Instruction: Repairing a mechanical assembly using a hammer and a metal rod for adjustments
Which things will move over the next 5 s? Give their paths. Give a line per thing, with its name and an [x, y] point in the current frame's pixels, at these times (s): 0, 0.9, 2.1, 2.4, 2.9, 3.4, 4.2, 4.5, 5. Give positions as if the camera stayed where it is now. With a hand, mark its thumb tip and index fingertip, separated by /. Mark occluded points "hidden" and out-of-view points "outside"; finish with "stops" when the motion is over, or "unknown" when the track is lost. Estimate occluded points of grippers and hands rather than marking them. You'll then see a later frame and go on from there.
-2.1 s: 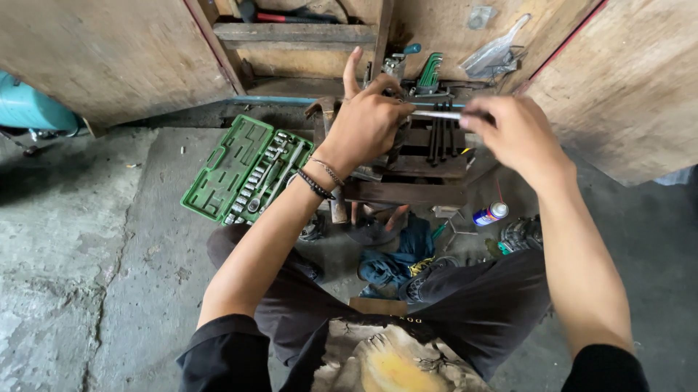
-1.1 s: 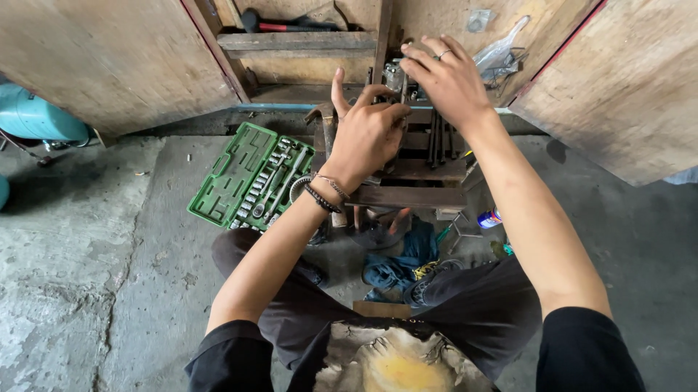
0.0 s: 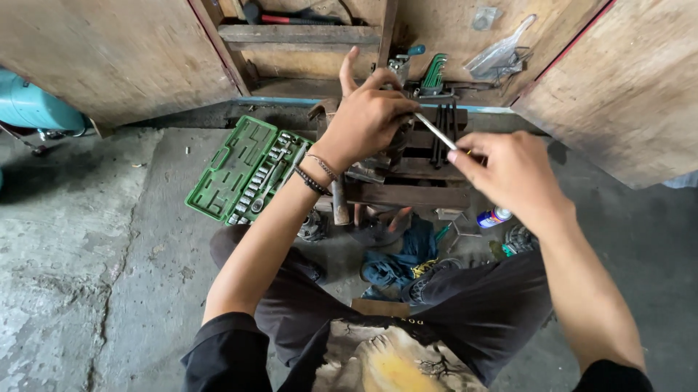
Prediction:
silver metal rod wrench: [440, 135] [422, 159] [441, 97] [423, 78] [406, 76] [408, 76] [445, 95] [439, 139] [407, 159]
left hand: [409, 115]/[419, 104] [399, 119]/[414, 110] [390, 115]/[420, 87] [397, 115]/[415, 103] [398, 119]/[409, 108] [404, 120]/[413, 109] [407, 104]/[416, 90] [410, 112]/[419, 101] [402, 118]/[415, 107]
right hand: [458, 155]/[453, 150] [419, 184]/[418, 181] [464, 90]/[461, 79] [438, 64]/[427, 52] [409, 60]/[398, 43] [417, 61]/[407, 44] [467, 90]/[467, 84] [454, 176]/[449, 173] [397, 200]/[398, 192]

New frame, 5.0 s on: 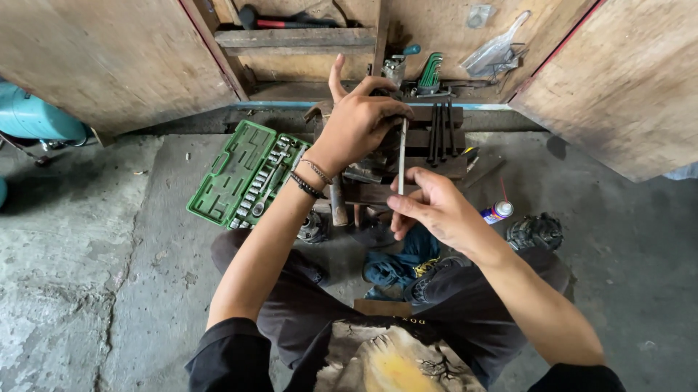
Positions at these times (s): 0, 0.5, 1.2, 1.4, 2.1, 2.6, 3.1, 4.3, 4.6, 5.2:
silver metal rod wrench: [401, 161] [394, 162] [391, 163] [396, 164] [444, 98] [416, 71] [383, 68] [397, 70] [419, 79] [425, 147]
left hand: [396, 120]/[408, 110] [395, 123]/[409, 109] [395, 122]/[409, 113] [392, 120]/[409, 110] [396, 114]/[406, 101] [396, 116]/[409, 87] [394, 118]/[403, 99] [399, 108]/[404, 99] [395, 111]/[405, 103] [396, 119]/[409, 106]
right hand: [393, 202]/[394, 195] [381, 199]/[383, 191] [376, 194]/[377, 188] [385, 200]/[384, 189] [474, 88]/[471, 81] [417, 51]/[415, 37] [376, 51]/[377, 39] [396, 40]/[387, 29] [437, 76]/[427, 57] [433, 174]/[430, 166]

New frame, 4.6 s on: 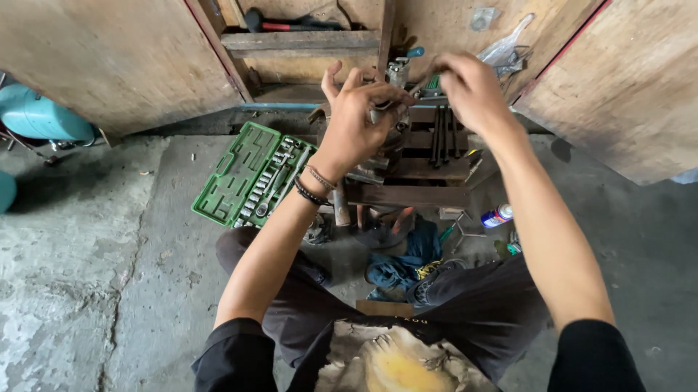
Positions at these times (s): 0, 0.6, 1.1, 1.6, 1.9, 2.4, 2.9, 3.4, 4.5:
silver metal rod wrench: [425, 79] [431, 146] [421, 156] [411, 162] [402, 162] [453, 122] [424, 74] [391, 77] [451, 111]
left hand: [401, 110]/[411, 103] [402, 119]/[415, 106] [399, 122]/[414, 111] [397, 121]/[412, 110] [397, 120]/[412, 113] [401, 117]/[408, 114] [395, 118]/[415, 86] [400, 120]/[412, 102] [401, 116]/[412, 97]
right hand: [443, 77]/[433, 58] [439, 173]/[436, 165] [423, 188]/[423, 171] [406, 199]/[415, 154] [389, 205]/[389, 192] [489, 124]/[488, 120] [430, 52]/[426, 43] [377, 52]/[374, 43] [490, 112]/[501, 117]

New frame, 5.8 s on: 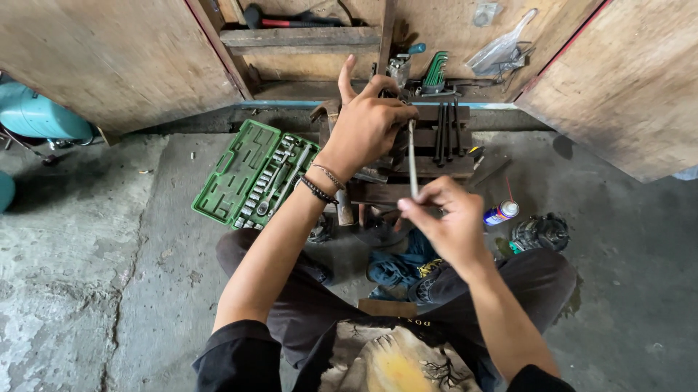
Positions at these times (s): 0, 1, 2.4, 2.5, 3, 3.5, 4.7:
silver metal rod wrench: [413, 166] [400, 71] [448, 131] [444, 144] [425, 161] [452, 136] [384, 71]
right hand: [404, 207]/[419, 204] [393, 43]/[391, 28] [477, 154]/[484, 148] [461, 174]/[473, 169] [420, 200]/[439, 193] [482, 158]/[490, 154] [362, 54]/[362, 35]

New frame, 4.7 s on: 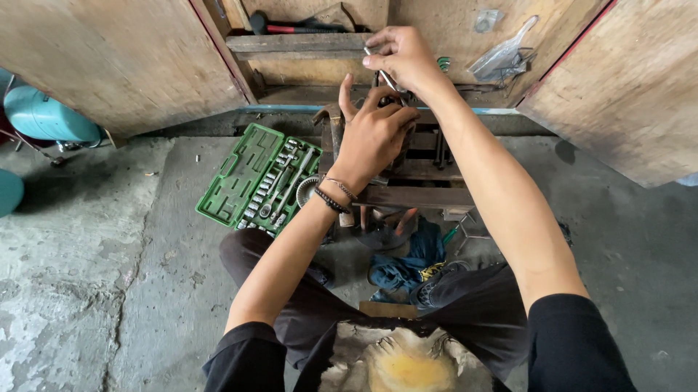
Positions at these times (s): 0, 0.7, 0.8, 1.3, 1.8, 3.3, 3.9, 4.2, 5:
silver metal rod wrench: [388, 78] [419, 81] [439, 87] [449, 146] [428, 164] [389, 82] [389, 81] [398, 70] [442, 146]
right hand: [368, 62]/[368, 44] [418, 49]/[424, 35] [459, 60]/[466, 46] [471, 172]/[490, 176] [427, 200]/[443, 202] [371, 59]/[364, 50] [369, 58]/[363, 53] [383, 29]/[378, 18] [456, 168]/[459, 172]

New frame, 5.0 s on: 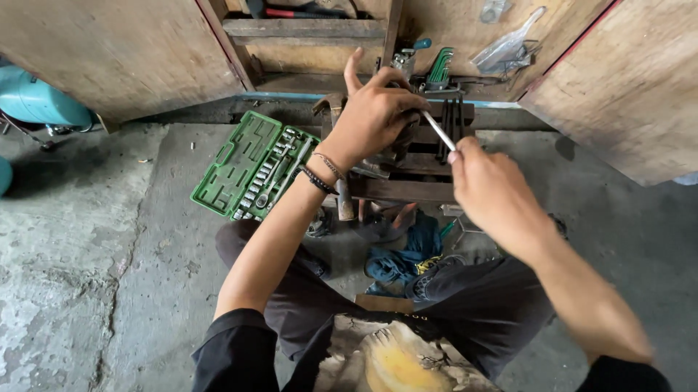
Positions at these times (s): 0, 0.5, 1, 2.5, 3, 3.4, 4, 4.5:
silver metal rod wrench: [443, 135] [437, 136] [431, 129] [399, 64] [407, 67] [407, 68] [413, 70] [425, 69]
left hand: [409, 117]/[426, 103] [410, 115]/[422, 102] [407, 113]/[419, 103] [414, 112]/[408, 104] [409, 119]/[403, 107] [408, 117]/[401, 106] [406, 118]/[403, 114] [422, 102]/[419, 93]
right hand: [456, 158]/[459, 162] [447, 161]/[450, 162] [448, 156]/[438, 127] [398, 64]/[394, 56] [413, 55]/[404, 55] [413, 58]/[403, 56] [415, 58]/[414, 57] [429, 47]/[421, 45]

